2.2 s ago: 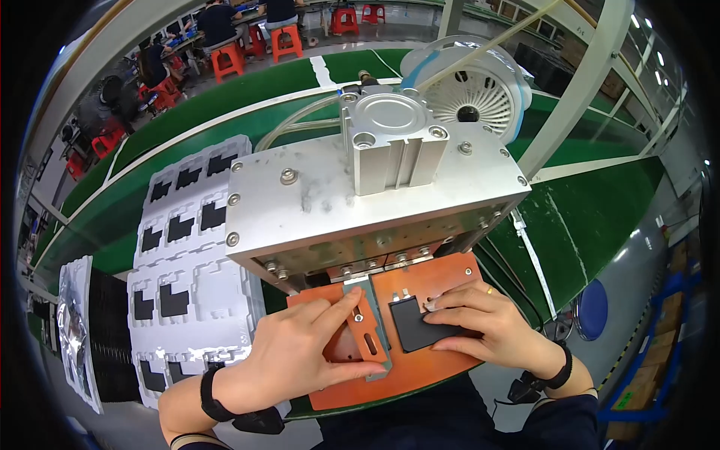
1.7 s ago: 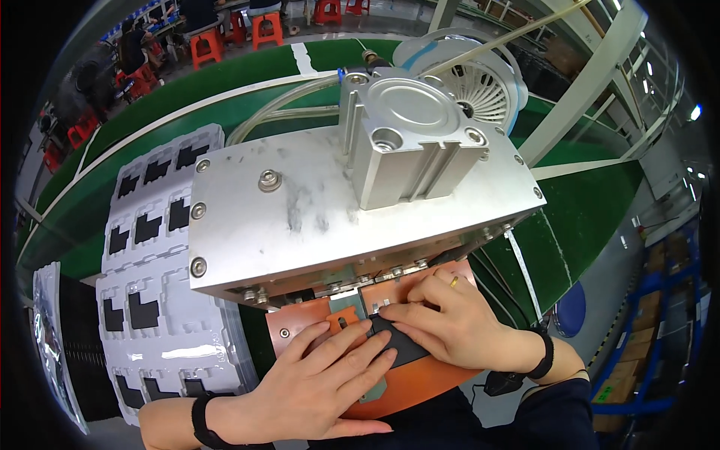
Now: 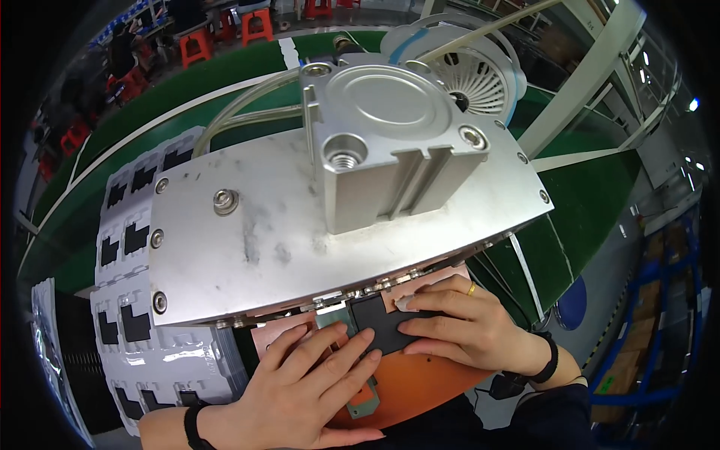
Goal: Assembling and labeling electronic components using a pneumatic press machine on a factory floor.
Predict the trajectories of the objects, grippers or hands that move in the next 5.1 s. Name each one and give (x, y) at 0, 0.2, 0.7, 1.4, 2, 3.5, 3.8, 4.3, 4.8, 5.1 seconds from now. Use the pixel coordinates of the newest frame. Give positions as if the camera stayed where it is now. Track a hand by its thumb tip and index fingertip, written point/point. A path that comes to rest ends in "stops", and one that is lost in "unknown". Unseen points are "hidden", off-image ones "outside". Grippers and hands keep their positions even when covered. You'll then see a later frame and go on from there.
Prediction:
black L-shaped battery cell: (382, 325) (382, 327) (390, 340) (394, 351) (383, 323) (174, 323) stops
black L-shaped battery cell: (135, 325) (135, 325) (135, 325) (135, 325) (135, 325) (156, 315) (144, 320) (238, 333) (423, 321) (424, 314)
black L-shaped battery cell: (155, 400) (155, 400) (155, 400) (155, 400) (155, 400) (155, 400) (155, 400) (155, 400) (178, 415) (183, 410)
right hand: (413, 354)/(410, 330) (410, 354)/(409, 330) (410, 354)/(414, 334) (411, 358)/(423, 339) (410, 347)/(418, 327) (434, 344)/(433, 330) (426, 345)/(426, 335) (311, 424)/(296, 400) (463, 324)/(452, 283) (460, 304)/(448, 284)

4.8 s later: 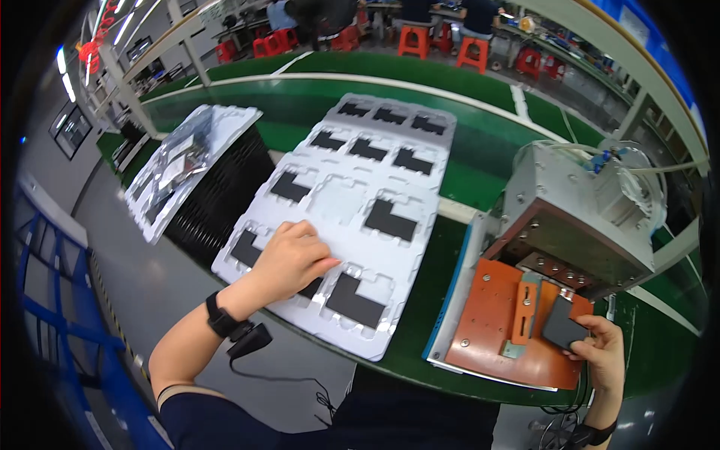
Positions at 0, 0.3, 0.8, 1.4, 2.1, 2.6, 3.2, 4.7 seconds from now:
black L-shaped battery cell: (562, 324) (562, 323) (552, 329) (555, 321) (553, 313) (550, 314) (553, 302) (549, 316)
black L-shaped battery cell: (309, 286) (312, 287) (364, 249) (352, 242) stops
small white wad of cloth: hidden hidden hidden hidden (545, 290) (552, 297) (554, 308) hidden
left hand: (333, 265)/(322, 261) (339, 270)/(319, 267) (397, 231)/(376, 227) (509, 391)/(537, 345) (500, 403)/(529, 346) (498, 403)/(525, 348) (499, 394)/(527, 334) (498, 391)/(528, 338)
right hand: (572, 348)/(579, 319) (574, 337)/(576, 319) (571, 332)/(575, 321) (546, 319)/(547, 304) (545, 327)/(549, 303) (543, 327)/(542, 299) (541, 344)/(552, 319) (541, 345)/(552, 329)

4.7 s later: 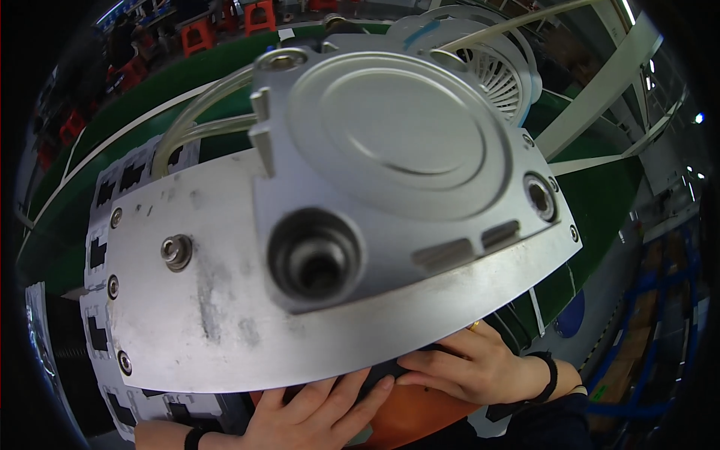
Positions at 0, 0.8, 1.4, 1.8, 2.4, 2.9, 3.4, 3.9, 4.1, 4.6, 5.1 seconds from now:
black L-shaped battery cell: (385, 370) (388, 364) (383, 351) (403, 416) (112, 319) (120, 335) stops
black L-shaped battery cell: (152, 377) (152, 377) (152, 377) (152, 377) (152, 377) (157, 380) (151, 390) (453, 389) (418, 392) (395, 383) (389, 381)
small white wad of cloth: hidden hidden (401, 326) (416, 342) (437, 364) (431, 373) (414, 390) (481, 341) (428, 344) (408, 341) (387, 338)
right hand: (408, 379)/(411, 360) (408, 381)/(414, 362) (408, 372)/(419, 355) (418, 417)/(447, 384) (431, 374)/(440, 354) (428, 378)/(439, 365) (416, 395)/(421, 382) (468, 377)/(483, 354) (431, 391)/(434, 364) (393, 361)/(382, 345) (400, 363)/(391, 349)

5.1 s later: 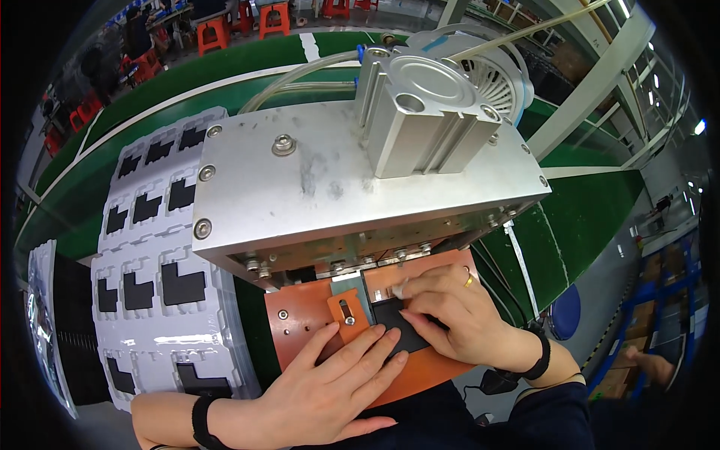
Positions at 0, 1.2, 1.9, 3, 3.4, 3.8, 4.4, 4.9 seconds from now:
black L-shaped battery cell: (401, 326) (397, 330) (391, 300) (394, 322) (391, 327) (394, 324) (393, 314) (398, 310)
small white wad of cloth: (398, 290) (402, 283) (410, 279) hidden hidden hidden (408, 290) (422, 291)
left hand: (392, 423)/(398, 362) (394, 422)/(397, 362) (383, 411)/(379, 335) (388, 411)/(382, 347) unknown
right hand: (409, 317)/(402, 299) (413, 313)/(383, 296) (417, 329)/(412, 300) (417, 334)/(413, 312) (418, 333)/(415, 313) (416, 335)/(417, 314) (414, 333)/(418, 312) (419, 337)/(427, 319)

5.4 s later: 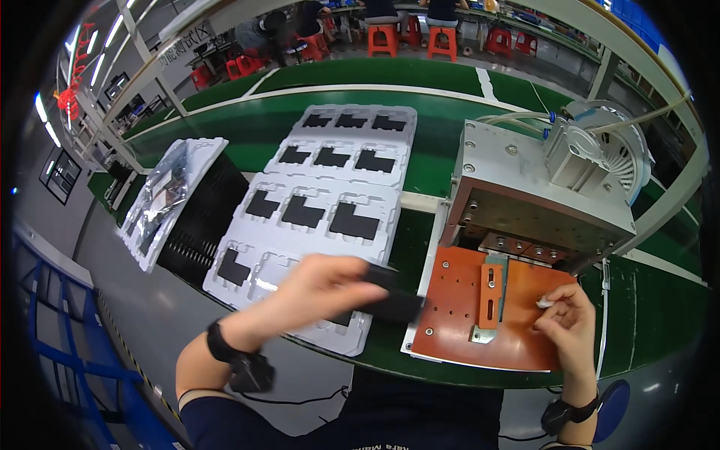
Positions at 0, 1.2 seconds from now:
black L-shaped battery cell: (391, 297) (273, 288)
left hand: (373, 292)/(372, 291) (293, 222)/(293, 239)
right hand: (536, 324)/(550, 301) (546, 308)/(555, 299)

